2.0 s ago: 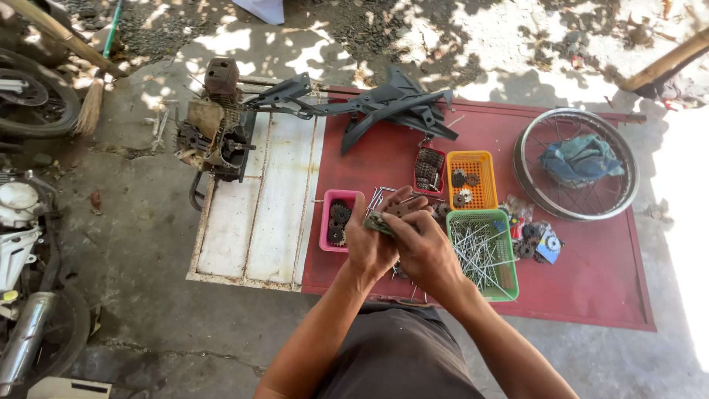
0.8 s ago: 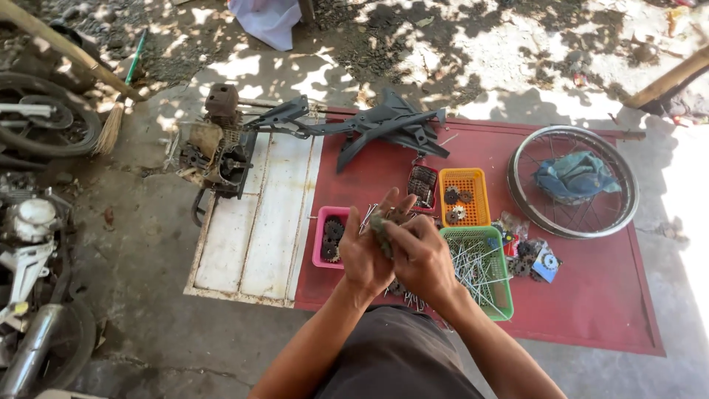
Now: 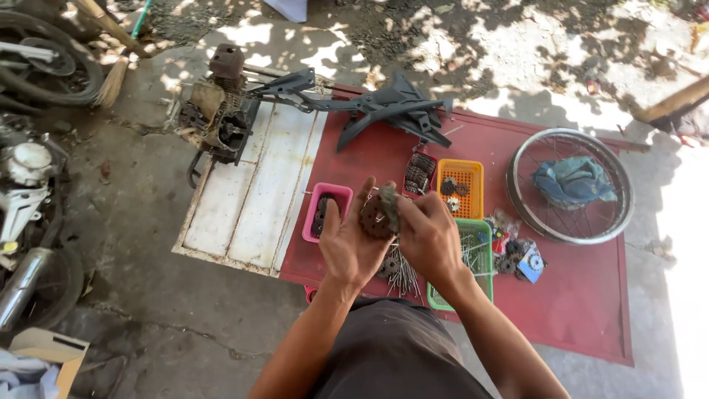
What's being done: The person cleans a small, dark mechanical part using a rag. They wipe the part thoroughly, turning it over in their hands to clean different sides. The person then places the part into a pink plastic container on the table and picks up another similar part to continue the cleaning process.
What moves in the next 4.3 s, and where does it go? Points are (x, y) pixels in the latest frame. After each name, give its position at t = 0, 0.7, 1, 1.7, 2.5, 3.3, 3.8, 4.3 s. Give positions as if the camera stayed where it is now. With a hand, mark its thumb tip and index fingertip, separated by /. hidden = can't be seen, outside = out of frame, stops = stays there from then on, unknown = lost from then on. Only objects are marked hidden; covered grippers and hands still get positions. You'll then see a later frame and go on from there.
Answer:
gray-green cloth rag: (389, 205) (371, 224) (377, 203) (398, 202) (385, 203) (414, 227) (402, 225) (391, 218)
rusty brown sprocket: (376, 217) (369, 220) (366, 215) (386, 221) (359, 212) (384, 219) (372, 212) (361, 210)
left hand: (327, 202)/(370, 180) (366, 201)/(384, 194) (338, 190)/(380, 187) (357, 205)/(384, 188) (384, 216)/(380, 207) (385, 195)/(392, 199) (377, 191)/(382, 194) (375, 197)/(372, 197)
right hand: (402, 209)/(391, 206) (380, 229)/(376, 220) (388, 207)/(385, 198) (411, 203)/(403, 195) (370, 210)/(372, 204) (408, 227)/(415, 220) (402, 224)/(403, 216) (391, 221)/(393, 213)

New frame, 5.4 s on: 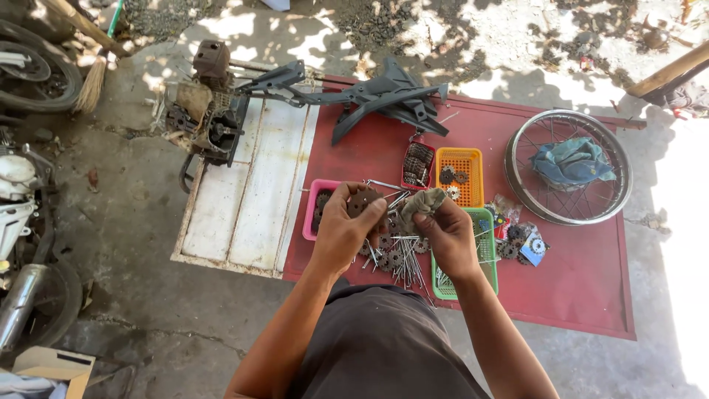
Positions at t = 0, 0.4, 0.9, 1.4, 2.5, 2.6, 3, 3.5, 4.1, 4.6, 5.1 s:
gray-green cloth rag: (420, 207) (419, 198) (402, 192) (386, 202) (405, 200) (405, 202) (417, 209) (440, 218) (430, 220) (380, 223) (409, 219)
rusty brown sprocket: (367, 208) (379, 212) (377, 219) hidden (368, 217) (364, 218) (352, 207) (391, 222) (377, 217) (347, 206) (366, 215)
left hand: (380, 200)/(374, 191) (413, 231)/(407, 202) (384, 207)/(389, 212) (379, 212)/(379, 224) (394, 223)/(394, 211) (391, 224)/(393, 210) (364, 206)/(362, 187) (398, 205)/(394, 200) (374, 198)/(381, 197) (355, 189)/(356, 191) (366, 191)/(375, 198)
right hand: (414, 211)/(412, 212) (412, 201)/(418, 197) (431, 206)/(419, 188) (412, 218)/(402, 211) (401, 221)/(419, 192) (391, 221)/(425, 177) (403, 213)/(401, 214) (425, 226)/(427, 217) (419, 226)/(424, 215) (373, 217)/(378, 219) (404, 218)/(406, 222)

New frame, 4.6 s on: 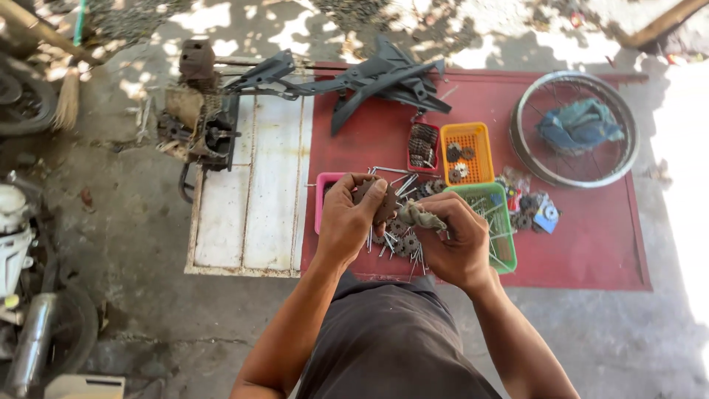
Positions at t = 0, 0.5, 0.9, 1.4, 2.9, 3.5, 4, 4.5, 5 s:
gray-green cloth rag: (419, 216) (447, 208) (478, 211) (488, 218) (465, 212) (483, 209) (441, 212) (426, 224) (486, 218)
rusty brown sprocket: (376, 201) (399, 207) (431, 200) (440, 209) (419, 214) (436, 221) (385, 213) (383, 223) (434, 223)
left hand: (382, 182)/(382, 182) (396, 183)/(404, 188) (425, 181)/(438, 181) (434, 191)/(433, 191) (429, 206)/(423, 208) (445, 209)/(439, 212) (389, 203)/(392, 212) (394, 217)/(390, 218) (453, 215)/(445, 215)
right hand: (411, 211)/(416, 212) (442, 208)/(445, 212) (469, 209)/(472, 206) (486, 216)/(488, 214) (457, 208)/(454, 209) (477, 204)/(474, 205) (435, 207)/(429, 209) (430, 214)/(417, 216) (482, 205)/(475, 211)

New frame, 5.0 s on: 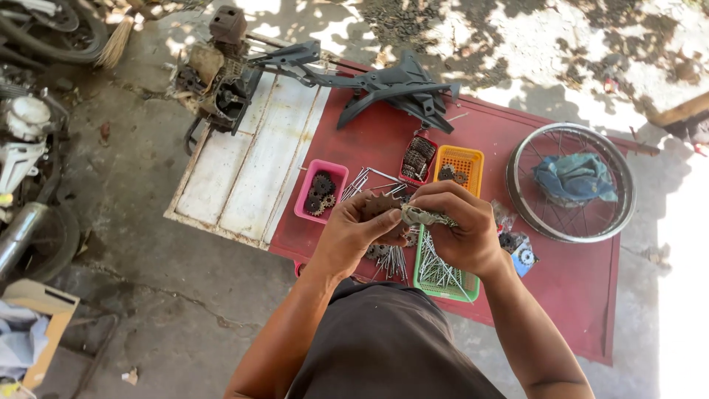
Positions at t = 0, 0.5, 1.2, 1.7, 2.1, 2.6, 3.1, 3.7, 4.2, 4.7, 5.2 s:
gray-green cloth rag: (422, 216) (423, 205) (366, 197) (387, 204) (409, 201) (361, 199) (357, 199) (409, 204) (386, 195) (357, 198) (398, 201)
rusty brown sprocket: (382, 215) (372, 213) (319, 187) (355, 194) (362, 194) (333, 187) (331, 188) (364, 198) (349, 192) (338, 189) (354, 197)
left hand: (399, 211)/(395, 211) (383, 203)/(384, 208) (327, 177)/(327, 180) (359, 180)/(366, 190) (361, 182)/(370, 190) (345, 187)/(341, 189) (348, 184)/(346, 187) (369, 185)/(371, 195) (352, 174)/(352, 187) (348, 176)/(350, 178) (358, 180)/(358, 186)
right hand: (423, 204)/(412, 206) (420, 204)/(415, 196) (360, 190)/(357, 185) (383, 202)/(382, 193) (406, 197)/(398, 192) (363, 189)/(356, 188) (355, 194)/(351, 187) (410, 199)/(399, 194) (389, 190)/(379, 187) (367, 190)/(356, 188) (396, 197)/(391, 195)

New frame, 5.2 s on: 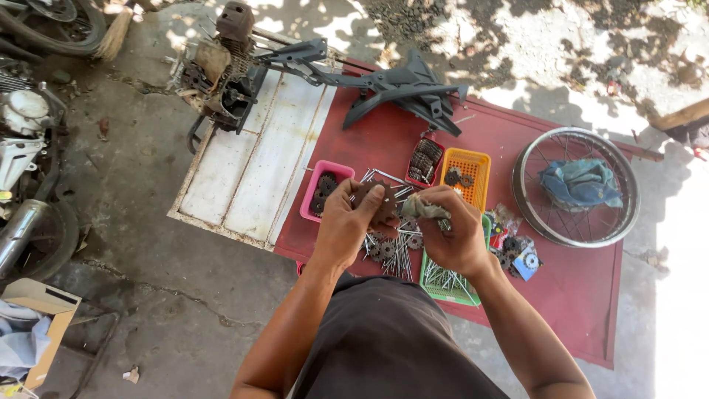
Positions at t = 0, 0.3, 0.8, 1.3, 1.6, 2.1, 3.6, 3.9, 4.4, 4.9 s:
gray-green cloth rag: (422, 209) (417, 215) (389, 210) (396, 204) (421, 213) (432, 213) (412, 211) (386, 200) (376, 204) (391, 209)
rusty brown sprocket: (374, 203) (383, 210) (351, 197) (355, 195) (385, 203) (377, 211) (380, 194) (366, 188) (361, 188) (363, 221)
left hand: (380, 186)/(378, 192) (392, 199)/(392, 206) (356, 187)/(360, 190) (365, 185)/(364, 186) (396, 197)/(387, 192) (392, 200)/(380, 198) (378, 184)/(381, 178) (356, 174)/(363, 174) (354, 172)/(356, 175) (365, 229)/(359, 215)
right hand: (420, 204)/(415, 203) (422, 210)/(413, 207) (384, 200)/(376, 197) (401, 199)/(394, 197) (424, 205)/(417, 204) (434, 216)/(421, 208) (414, 210)/(408, 202) (406, 201)/(390, 194) (388, 205)/(378, 193) (382, 219)/(385, 211)

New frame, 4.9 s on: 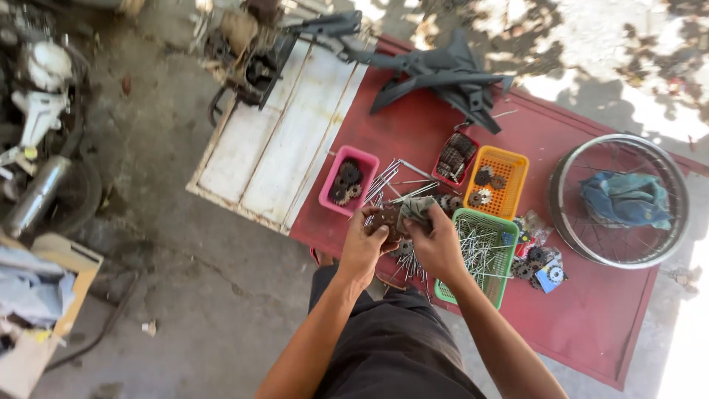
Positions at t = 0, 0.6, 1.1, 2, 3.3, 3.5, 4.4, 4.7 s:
gray-green cloth rag: (415, 211) (364, 189) (415, 229) (416, 217) (410, 189) (418, 189) (456, 178) (411, 192)
rusty brown sprocket: (383, 223) (348, 186) (342, 178) stops
dark metal sprocket: hidden hidden hidden (400, 224) (406, 201) (415, 197) (415, 197) (396, 184)
left hand: (384, 227)/(379, 210) (349, 200)/(347, 195) (395, 221)/(397, 219) (406, 224)/(399, 223) (377, 171)/(422, 175) (389, 171)/(435, 171) (396, 175)/(420, 167) (389, 163)/(401, 165)
right hand: (404, 222)/(409, 212) (355, 194)/(364, 190) (408, 228)/(414, 232) (413, 220)/(418, 223) (419, 208)/(413, 186) (427, 209)/(415, 191) (462, 190)/(460, 179) (412, 201)/(413, 191)

